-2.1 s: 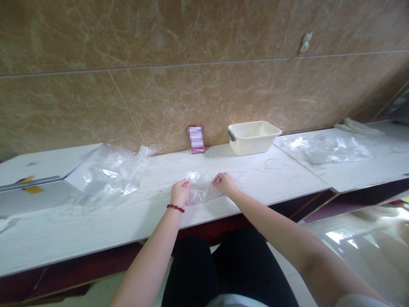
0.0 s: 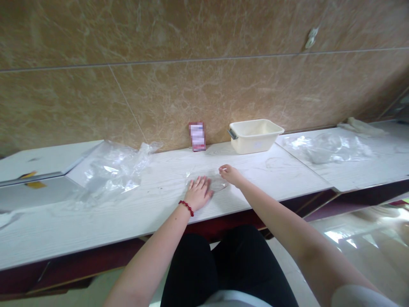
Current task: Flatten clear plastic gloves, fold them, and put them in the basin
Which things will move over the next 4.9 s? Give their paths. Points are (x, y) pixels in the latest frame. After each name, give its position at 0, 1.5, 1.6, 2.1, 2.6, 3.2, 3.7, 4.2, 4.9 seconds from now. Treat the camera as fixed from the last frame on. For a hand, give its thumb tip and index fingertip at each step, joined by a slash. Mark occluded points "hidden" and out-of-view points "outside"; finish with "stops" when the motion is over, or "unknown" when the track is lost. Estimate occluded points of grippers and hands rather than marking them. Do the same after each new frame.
clear plastic glove: (208, 182) (201, 181) (199, 181) (196, 185) (197, 185) (199, 185) (204, 184) stops
left hand: (212, 192)/(210, 180) (211, 187)/(210, 177) (205, 186)/(206, 177) (184, 191)/(185, 180) (186, 189)/(186, 177) (197, 182)/(198, 174) (205, 181)/(202, 174) (204, 193)/(197, 176) (208, 183)/(208, 173)
right hand: (219, 170)/(220, 170) (211, 177)/(209, 171) (208, 178)/(206, 171) (205, 183)/(206, 174) (204, 183)/(205, 173) (203, 187)/(204, 175) (204, 186)/(204, 174) (210, 185)/(213, 171) (206, 177)/(205, 171)

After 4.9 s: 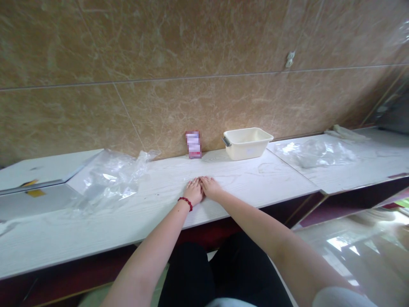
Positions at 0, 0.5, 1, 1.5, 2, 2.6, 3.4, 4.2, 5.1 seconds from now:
clear plastic glove: (201, 187) (202, 187) (204, 191) (204, 191) (212, 186) (199, 176) (195, 177) (195, 173) (196, 173)
left hand: (203, 188)/(204, 179) (197, 196)/(191, 180) (206, 206)/(204, 193) (210, 206)/(206, 193) (209, 187)/(212, 186) (188, 167)/(196, 166) (187, 173)/(190, 169) (185, 170)/(188, 165) (189, 173)/(188, 167)
right hand: (202, 183)/(200, 177) (212, 184)/(213, 174) (222, 195)/(223, 195) (221, 192)/(223, 193) (221, 180)/(218, 179) (210, 157)/(202, 168) (201, 171)/(201, 171) (203, 168)/(201, 167) (207, 168)/(204, 167)

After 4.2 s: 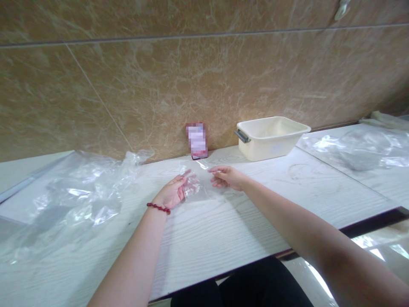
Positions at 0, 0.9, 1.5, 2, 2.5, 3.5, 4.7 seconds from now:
clear plastic glove: (201, 182) (203, 183) (203, 182) (203, 181) (201, 179) stops
right hand: (213, 174)/(209, 172) (218, 174)/(213, 173) (220, 174)/(214, 176) (221, 173)/(213, 174) (217, 170)/(213, 169) (213, 170)/(217, 164) (213, 174)/(216, 167)

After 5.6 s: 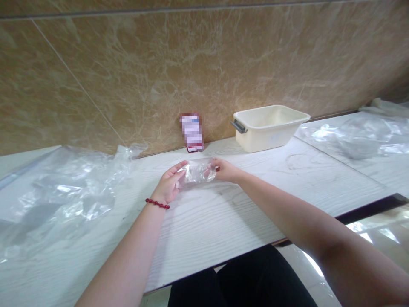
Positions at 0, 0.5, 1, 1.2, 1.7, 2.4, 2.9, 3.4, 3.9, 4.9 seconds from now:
clear plastic glove: (197, 171) (195, 168) (198, 171) (198, 174) (198, 176) (198, 175) (201, 176) (196, 181) (200, 180) (199, 162)
left hand: (186, 172)/(187, 162) (184, 171)/(185, 162) (186, 173)/(188, 166) (187, 174)/(188, 166) (189, 174)/(187, 166) (189, 173)/(188, 168) (194, 182)/(192, 172) (197, 185)/(199, 175) (201, 187)/(194, 173) (200, 176)/(185, 161)
right hand: (205, 176)/(206, 173) (206, 171)/(206, 171) (205, 168)/(208, 171) (204, 169)/(210, 170) (205, 172)/(211, 172) (208, 171)/(205, 166) (221, 165)/(214, 167) (198, 183)/(196, 173) (205, 176)/(207, 164) (204, 165)/(205, 168)

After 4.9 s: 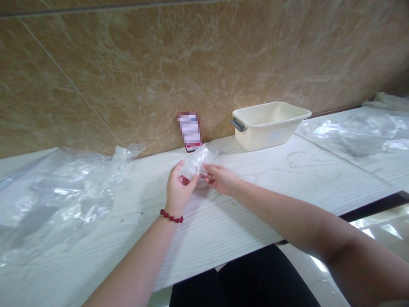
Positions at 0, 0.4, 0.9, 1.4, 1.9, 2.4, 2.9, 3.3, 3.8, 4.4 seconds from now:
clear plastic glove: (197, 162) (200, 165) (197, 173) (198, 173) (197, 173) (199, 176) stops
left hand: (199, 176)/(183, 161) (187, 169)/(182, 159) (192, 173)/(192, 164) (193, 172)/(192, 162) (195, 175)/(194, 164) (200, 180)/(195, 162) (196, 177)/(186, 160) (195, 176)/(194, 163) (196, 176)/(180, 157) (194, 173)/(187, 158)

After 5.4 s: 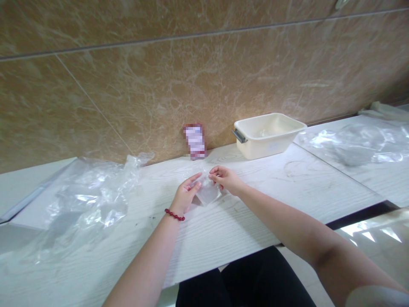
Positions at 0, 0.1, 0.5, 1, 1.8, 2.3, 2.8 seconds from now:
clear plastic glove: (207, 188) (207, 188) (208, 189) (207, 183) (233, 140) (264, 105) hidden
left hand: (201, 184)/(201, 174) (203, 185)/(201, 174) (206, 189)/(203, 174) stops
right hand: (209, 175)/(210, 174) (209, 174)/(210, 175) (209, 178)/(209, 183) (209, 174)/(211, 176) (239, 134)/(241, 135) (269, 100)/(271, 101) unknown

